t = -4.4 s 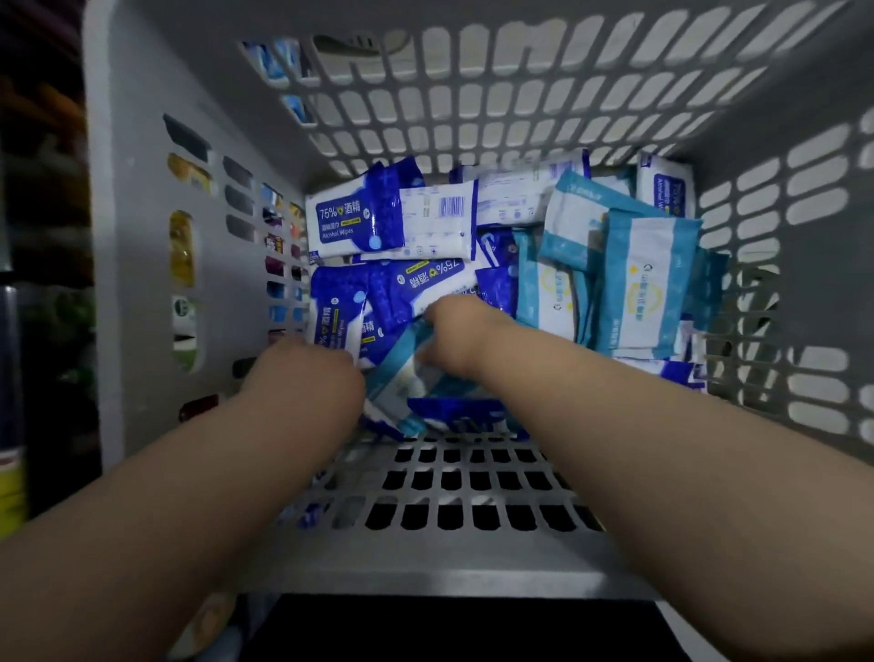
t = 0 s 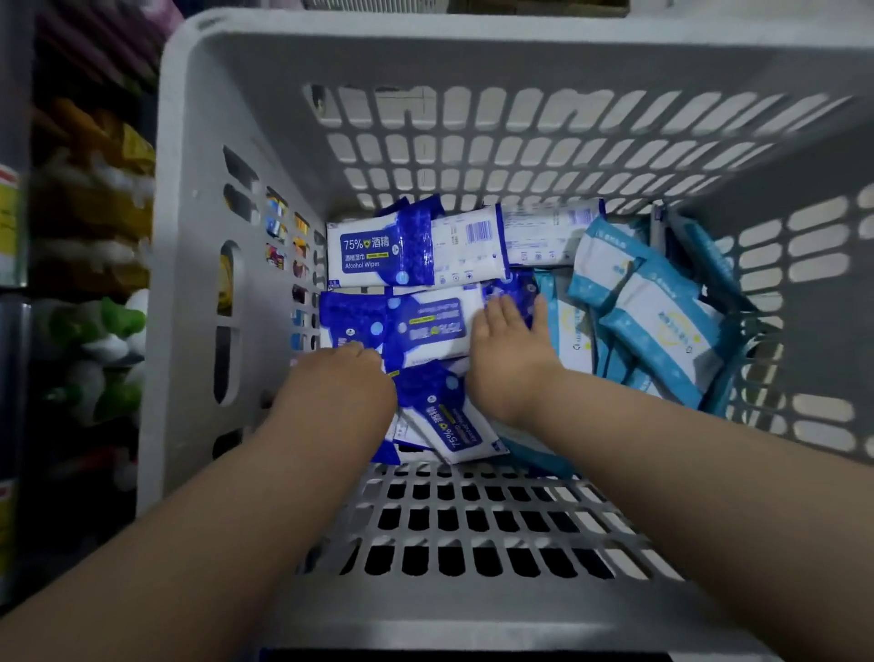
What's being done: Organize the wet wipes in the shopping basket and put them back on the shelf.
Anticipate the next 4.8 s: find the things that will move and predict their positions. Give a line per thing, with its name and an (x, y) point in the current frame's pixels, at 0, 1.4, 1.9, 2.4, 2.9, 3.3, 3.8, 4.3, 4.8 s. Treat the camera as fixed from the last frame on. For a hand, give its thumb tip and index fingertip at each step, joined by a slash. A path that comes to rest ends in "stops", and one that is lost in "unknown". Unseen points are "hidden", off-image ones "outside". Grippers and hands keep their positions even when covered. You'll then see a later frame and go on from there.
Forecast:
teal wet wipe pack: hidden (504, 280) (610, 302) (719, 325) (719, 325) (719, 325) (719, 325) hidden hidden
teal wet wipe pack: hidden hidden hidden hidden (482, 344) (482, 349) (482, 309) (679, 246) (631, 221)
teal wet wipe pack: hidden hidden hidden hidden hidden hidden (449, 384) (694, 343) (703, 323)
left hand: (376, 373)/(380, 363) (310, 483)/(341, 421) (458, 381)/(455, 332) (421, 392)/(430, 380) (421, 352)/(389, 302) (486, 323)/(458, 331) (459, 275)/(454, 298) (654, 312)/(640, 329) (534, 301)/(523, 317)
right hand: (475, 369)/(479, 305) (519, 286)/(549, 298) (614, 326)/(610, 305) (569, 431)/(545, 407) (614, 376)/(616, 356) (583, 396)/(594, 368) (622, 373)/(622, 342) (721, 339)/(715, 340) (658, 379)/(643, 364)

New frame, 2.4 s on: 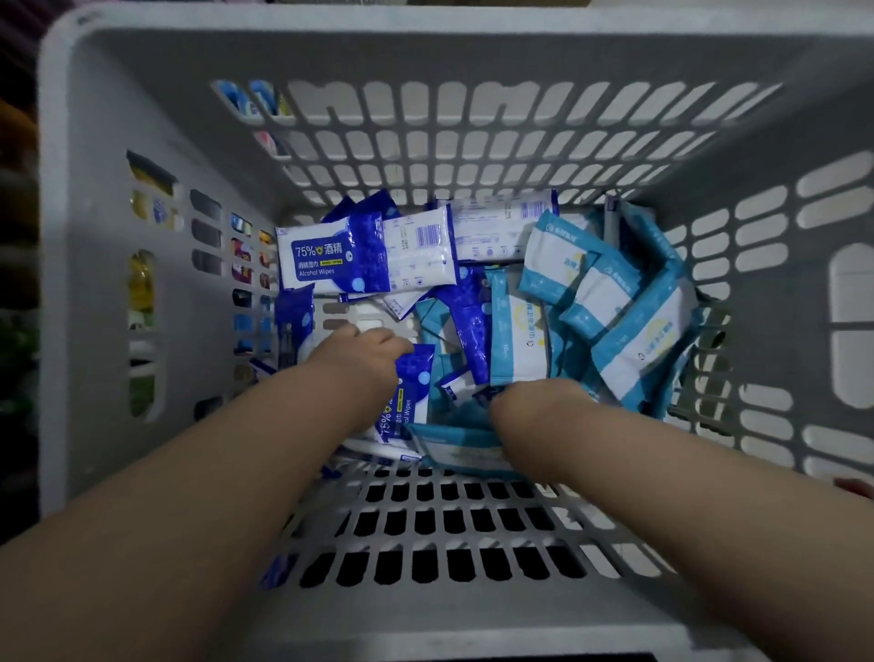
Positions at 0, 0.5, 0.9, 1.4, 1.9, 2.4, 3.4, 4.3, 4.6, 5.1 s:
teal wet wipe pack: hidden (438, 342) (441, 347) (422, 312) (623, 240) (577, 213) stops
teal wet wipe pack: hidden hidden hidden (393, 388) (642, 337) (650, 316) (650, 316) (650, 316) (650, 316) hidden
teal wet wipe pack: (519, 328) (519, 328) (519, 328) (519, 328) (519, 328) (519, 328) (519, 328) (424, 253) (423, 265) (633, 324)
teal wet wipe pack: hidden hidden hidden hidden hidden hidden hidden (350, 393) (364, 370) (391, 327)
blue alcohol wipe pack: hidden hidden hidden hidden hidden (458, 322) (357, 343) (282, 277) (272, 294) (272, 294)
blue alcohol wipe pack: hidden hidden hidden hidden hidden hidden hidden (366, 333) (421, 315) (421, 315)
left hand: (375, 394)/(387, 381) (375, 353)/(341, 302) (443, 320)/(416, 328) (396, 277)/(393, 301) (597, 309)/(586, 325) (488, 298)/(479, 313) (324, 315)/(331, 292) (295, 313)/(277, 258) (359, 402)/(396, 359) (379, 342)/(369, 345)
right hand: (520, 428)/(499, 405) (559, 374)/(562, 354) (529, 395)/(543, 365) (563, 372)/(568, 339) (653, 338)/(653, 337) (595, 379)/(585, 362) (460, 345)/(397, 312) (444, 297)/(463, 269) (430, 292)/(449, 276) (698, 299)/(733, 336)

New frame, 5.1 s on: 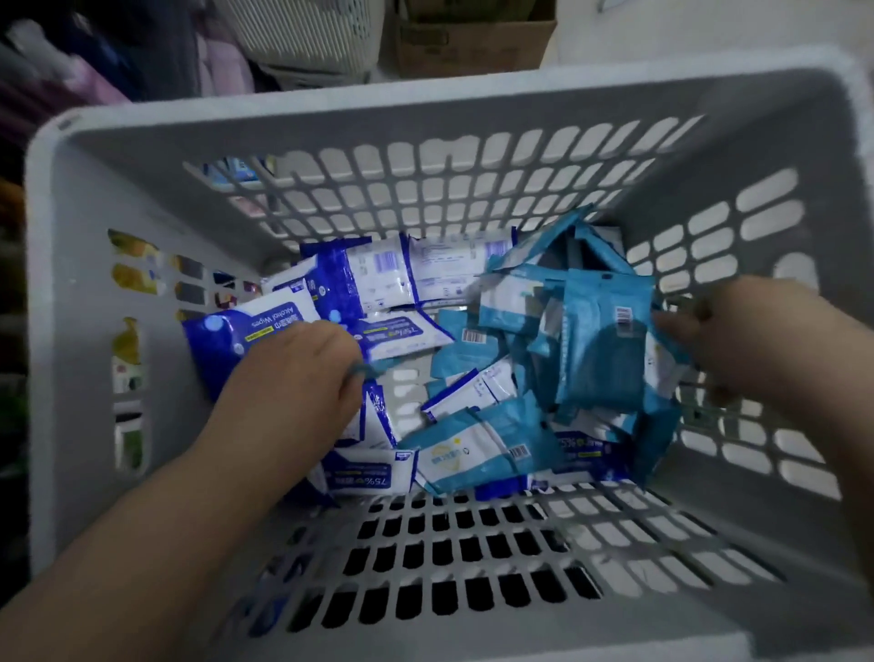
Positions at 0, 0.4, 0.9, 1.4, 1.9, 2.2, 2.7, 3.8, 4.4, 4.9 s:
teal wet wipe pack: (604, 341) (610, 301) (610, 301) (610, 301) (610, 301) (610, 301) hidden hidden hidden hidden
teal wet wipe pack: (366, 366) (607, 346) (622, 335) (629, 345) (616, 363) (616, 363) (616, 363) (616, 363) (616, 363) (607, 393)
blue alcohol wipe pack: (253, 334) (253, 334) (253, 334) (253, 334) (250, 356) (249, 368) (288, 375) hidden hidden hidden
blue alcohol wipe pack: (399, 334) (399, 334) (399, 334) (399, 334) (399, 334) (399, 334) (385, 346) (364, 394) (393, 399) (376, 406)
blue alcohol wipe pack: (471, 389) (484, 386) (496, 383) (500, 379) (276, 294) (300, 298) stops
blue alcohol wipe pack: (457, 266) (457, 266) (457, 266) (457, 266) (457, 266) (457, 266) (436, 262) hidden hidden hidden
teal wet wipe pack: hidden hidden hidden hidden hidden hidden hidden hidden (506, 269) (464, 302)
left hand: (357, 380)/(347, 384) (557, 329)/(539, 357) (486, 406)/(479, 370) (486, 392)/(470, 379) (243, 374)/(250, 310) (328, 407)/(335, 372) (406, 401)/(417, 350) (365, 439)/(397, 410) (371, 387)/(383, 366) (467, 393)/(461, 355)
right hand: (656, 315)/(693, 348) (694, 291)/(715, 299) (562, 404)/(535, 365) (566, 397)/(545, 362) (469, 411)/(456, 368) (472, 422)/(467, 409) (450, 298)/(427, 253) (418, 343)/(387, 323) (565, 289)/(571, 284) (556, 357)/(553, 355)

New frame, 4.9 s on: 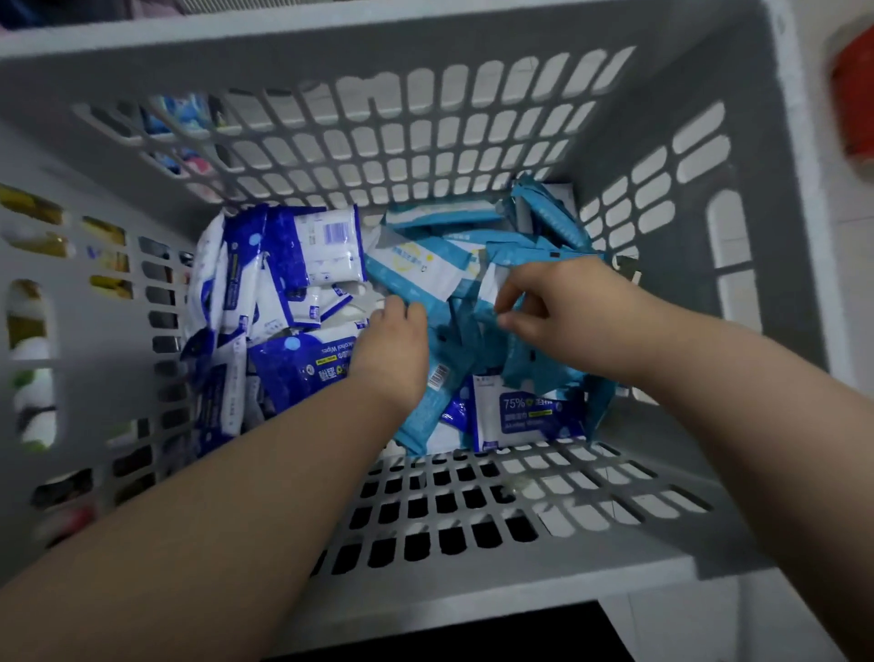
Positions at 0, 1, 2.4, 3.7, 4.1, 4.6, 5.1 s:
teal wet wipe pack: (553, 348) (555, 360) (565, 325) hidden hidden hidden hidden
blue alcohol wipe pack: (530, 412) (527, 418) (335, 311) (359, 315) (359, 315) hidden hidden
blue alcohol wipe pack: hidden hidden hidden (553, 414) (433, 377) (347, 336) (385, 347)
left hand: (421, 360)/(414, 322) (495, 407)/(445, 384) (314, 400)/(333, 353) (518, 421)/(521, 410) (407, 367)/(424, 364) (268, 394)/(278, 360) (363, 399)/(395, 352)
right hand: (496, 311)/(494, 311) (503, 303)/(499, 294) (428, 418)/(386, 397) (532, 293)/(520, 269) (545, 304)/(516, 280) (494, 347)/(469, 287) (558, 225)/(555, 217)

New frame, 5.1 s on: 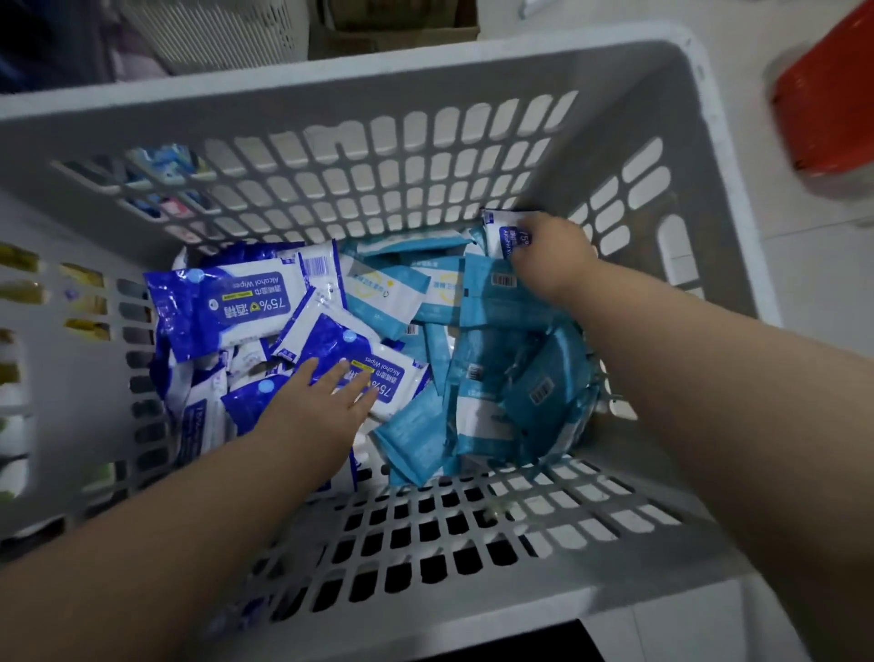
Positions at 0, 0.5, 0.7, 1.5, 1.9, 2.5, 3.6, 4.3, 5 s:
blue alcohol wipe pack: (366, 371) (201, 331) (199, 328) (219, 365) (230, 386) stops
blue alcohol wipe pack: (508, 236) (490, 214) (415, 218) (300, 311) stops
blue alcohol wipe pack: hidden hidden hidden hidden hidden (562, 322) (519, 321) (211, 308) (211, 308)
teal wet wipe pack: hidden hidden hidden (421, 266) (400, 252) stops
teal wet wipe pack: hidden hidden hidden hidden hidden (438, 244) (371, 255) stops
teal wet wipe pack: hidden hidden hidden hidden hidden (469, 324) (396, 290) (389, 302) (485, 275)
left hand: (345, 425)/(376, 376) (244, 388)/(236, 320) (288, 405)/(313, 350) unknown
right hand: (525, 246)/(523, 239) (490, 229)/(517, 206) (411, 215)/(429, 199) (491, 261)/(480, 244) (448, 367)/(469, 298) (455, 273)/(478, 244) (538, 327)/(549, 321) (381, 272)/(442, 219) (549, 287)/(574, 252)

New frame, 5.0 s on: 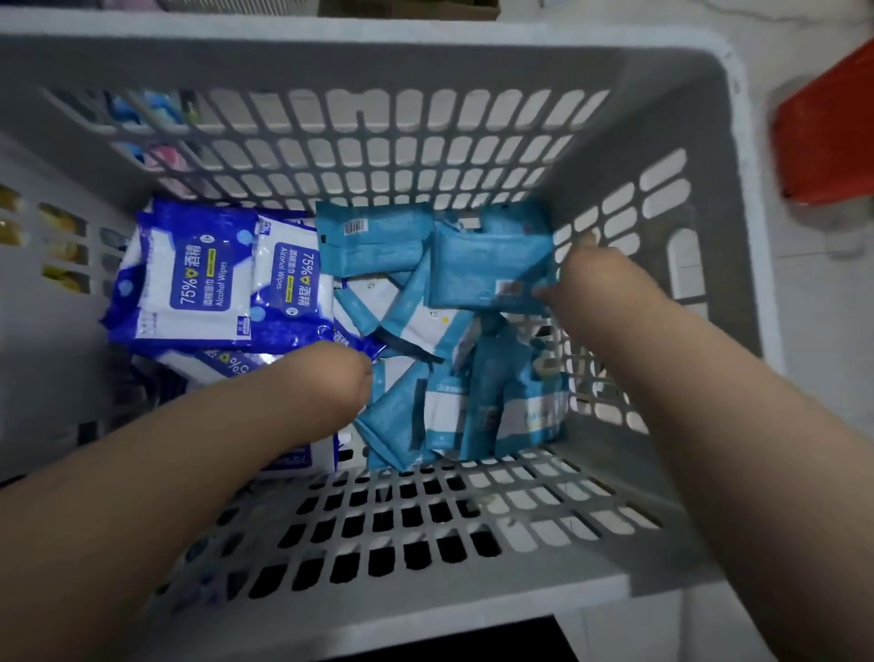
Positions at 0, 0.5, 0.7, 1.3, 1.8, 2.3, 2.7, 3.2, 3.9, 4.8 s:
teal wet wipe pack: (374, 238) (374, 238) (374, 238) (374, 238) (374, 238) (374, 238) (374, 238) (387, 235) (374, 193) (296, 256)
teal wet wipe pack: (492, 269) (506, 281) (506, 281) (506, 281) (506, 281) (506, 281) (506, 281) (506, 281) hidden hidden
teal wet wipe pack: (448, 407) (448, 407) (473, 416) (430, 406) (449, 276) (424, 418) (463, 424) (413, 405) stops
teal wet wipe pack: (530, 414) (513, 434) (515, 437) (503, 220) stops
left hand: (371, 367)/(359, 379) (444, 423)/(403, 368) (463, 435)/(424, 374) (381, 403)/(375, 364) (396, 306)/(390, 257) (390, 382)/(386, 374) (457, 413)/(445, 390) (372, 281)/(385, 205) (353, 194)/(340, 169) (281, 235)/(286, 216)
right hand: (553, 289)/(581, 255) (509, 413)/(471, 368) (524, 412)/(499, 394) (521, 312)/(489, 291) (512, 405)/(489, 384) (498, 362)/(496, 358) (498, 325)/(498, 325) (483, 319)/(469, 312) (460, 310)/(435, 295) (547, 301)/(573, 269)

